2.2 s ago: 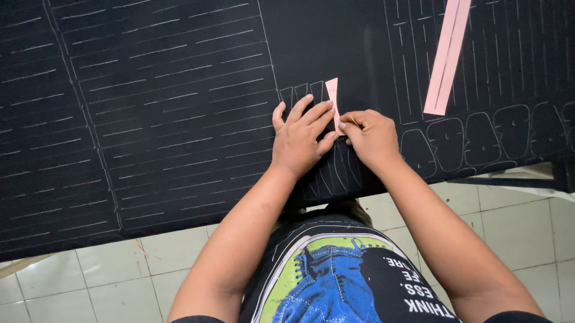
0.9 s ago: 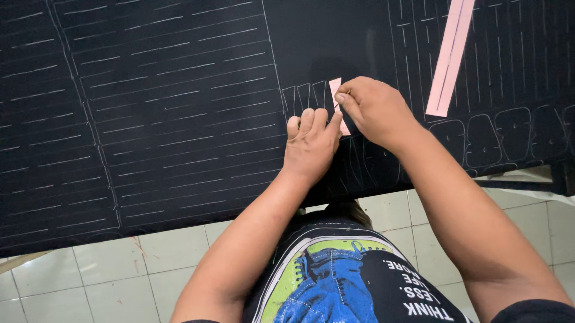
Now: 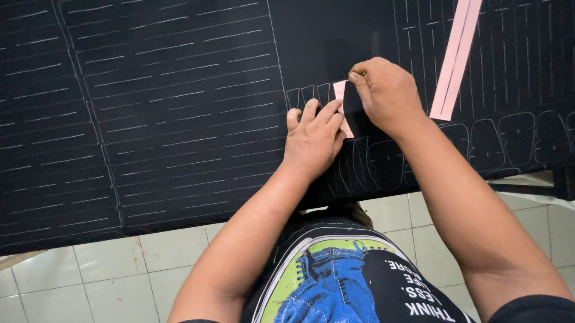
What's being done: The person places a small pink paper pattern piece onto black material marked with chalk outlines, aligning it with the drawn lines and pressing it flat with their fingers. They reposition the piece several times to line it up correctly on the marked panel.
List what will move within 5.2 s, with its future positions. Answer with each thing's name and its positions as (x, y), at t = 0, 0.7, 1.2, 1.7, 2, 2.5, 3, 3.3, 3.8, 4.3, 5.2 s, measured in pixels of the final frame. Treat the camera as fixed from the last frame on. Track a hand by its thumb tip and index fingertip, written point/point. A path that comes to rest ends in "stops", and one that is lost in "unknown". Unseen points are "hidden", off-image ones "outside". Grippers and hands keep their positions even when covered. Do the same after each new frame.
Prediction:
small pink hourglass-shaped paper pattern: (342, 110) (343, 110) (342, 110) (342, 110) (341, 109) (357, 105) stops
thin gold marking pen: (354, 77) (367, 139) (360, 140) (367, 132) (372, 127) (378, 120) (376, 122) (376, 123) (380, 133) stops
left hand: (341, 132)/(341, 115) (340, 132)/(341, 118) (340, 142)/(340, 120) (345, 140)/(338, 98) (345, 139)/(337, 100) (343, 139)/(342, 109) (352, 129)/(350, 102) (352, 130)/(349, 104) (352, 129)/(349, 103) (353, 130)/(349, 104) (352, 128)/(354, 105)
right hand: (351, 74)/(355, 72) (365, 141)/(367, 137) (354, 143)/(355, 138) (365, 104)/(359, 105) (347, 122)/(349, 120) (364, 126)/(365, 123) (366, 125)/(362, 121) (368, 128)/(363, 122) (367, 137)/(362, 123) stops

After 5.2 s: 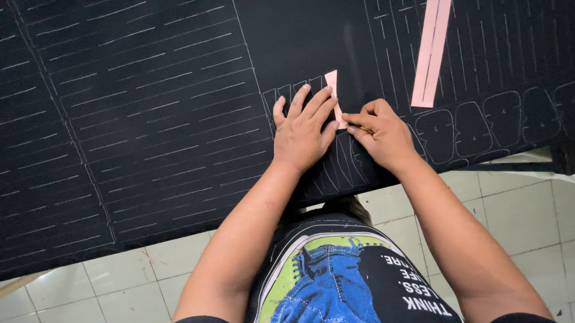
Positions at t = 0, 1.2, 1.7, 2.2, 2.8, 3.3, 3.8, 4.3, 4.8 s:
small pink hourglass-shaped paper pattern: (336, 100) (337, 102) (339, 100) (338, 100) (338, 100) (338, 100) (335, 98) (350, 95) (351, 95)
thin gold marking pen: (363, 128) (336, 68) (354, 65) (358, 121) (359, 132) (348, 105) (363, 108) (377, 110) (375, 114)
left hand: (335, 123)/(335, 100) (337, 124)/(335, 103) (340, 124)/(337, 103) (340, 125)/(337, 104) (335, 119)/(337, 101) (341, 124)/(336, 89) (339, 124)/(331, 86) (337, 123)/(340, 97) (335, 121)/(344, 95)
right hand: (351, 132)/(346, 119) (329, 71)/(332, 69) (348, 64)/(349, 63) (359, 122)/(359, 119) (351, 134)/(352, 129) (343, 104)/(344, 100) (346, 117)/(347, 117) (364, 114)/(362, 112) (362, 114)/(360, 111)

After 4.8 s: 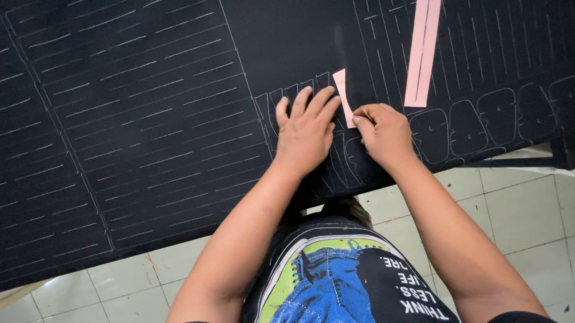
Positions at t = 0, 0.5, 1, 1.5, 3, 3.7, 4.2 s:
thin gold marking pen: (369, 118) (370, 121) (371, 124) hidden hidden (364, 129) (356, 108)
left hand: (330, 126)/(337, 99) (327, 129)/(341, 100) (345, 122)/(344, 101) (349, 122)/(346, 101) (347, 123)/(342, 105) (340, 116)/(341, 105) (348, 125)/(342, 96)
right hand: (356, 118)/(355, 115) (355, 116)/(353, 114) (370, 125)/(361, 118) (383, 91)/(378, 89) (355, 90)/(357, 87) (360, 131)/(361, 127) (353, 110)/(352, 105)

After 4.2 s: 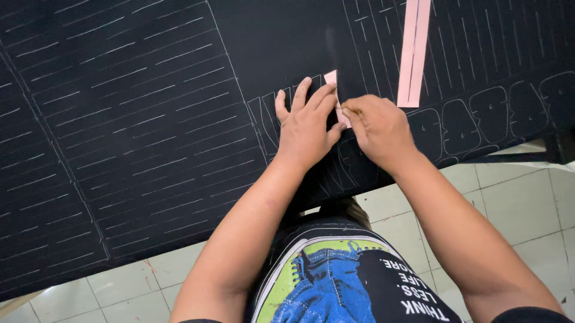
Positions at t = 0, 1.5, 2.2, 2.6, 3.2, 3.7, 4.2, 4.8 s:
small pink hourglass-shaped paper pattern: (337, 100) (350, 93) stops
thin gold marking pen: (350, 110) hidden hidden hidden (359, 81) (354, 59) (365, 56) (378, 120)
left hand: (343, 127)/(336, 98) (337, 127)/(349, 100) (337, 126)/(348, 102) (351, 117)/(350, 101) (362, 119)/(350, 88) (356, 121)/(351, 110) (350, 119)/(349, 100) (350, 118)/(352, 97)
right hand: (347, 112)/(346, 107) (366, 113)/(362, 108) (362, 116)/(361, 110) (374, 98)/(370, 93) (351, 76)/(355, 79) (346, 62)/(346, 62) (363, 51)/(366, 54) (380, 119)/(381, 119)

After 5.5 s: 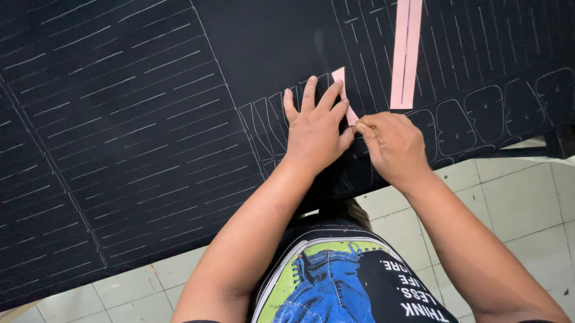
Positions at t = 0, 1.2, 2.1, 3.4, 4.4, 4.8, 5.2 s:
small pink hourglass-shaped paper pattern: (345, 97) (367, 150) (323, 189) (362, 138) (324, 133) (352, 118) (356, 120)
left hand: (347, 131)/(344, 104) (201, 191)/(181, 169) (207, 187)/(186, 166) (213, 190)/(190, 167) (213, 190)/(200, 166) (216, 194)/(200, 167) (219, 201)/(202, 172)
right hand: (358, 126)/(361, 125) (363, 172)/(366, 169) (334, 209)/(333, 203) (369, 160)/(371, 155) (341, 152)/(339, 145) (367, 138)/(366, 132) (370, 142)/(368, 137)

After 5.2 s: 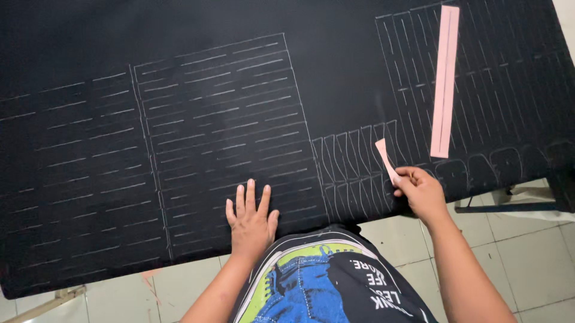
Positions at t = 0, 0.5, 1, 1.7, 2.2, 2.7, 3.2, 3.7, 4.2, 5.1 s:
small pink hourglass-shaped paper pattern: (386, 161) (330, 118) (314, 117) (314, 118) (313, 118) (313, 117) (314, 113) stops
thin gold marking pen: hidden hidden hidden hidden hidden hidden hidden (311, 103) (317, 82) (338, 132)
left hand: (276, 213)/(267, 188) (293, 161)/(289, 149) (313, 135)/(307, 107) (314, 136)/(308, 108) unknown
right hand: (397, 178)/(395, 175) (337, 137)/(337, 137) (322, 134)/(324, 133) (328, 138)/(318, 123) (327, 145)/(318, 124) (325, 141)/(318, 123) (329, 89)/(328, 89) (307, 96)/(311, 97) (315, 82)/(316, 80) (339, 133)/(339, 131)

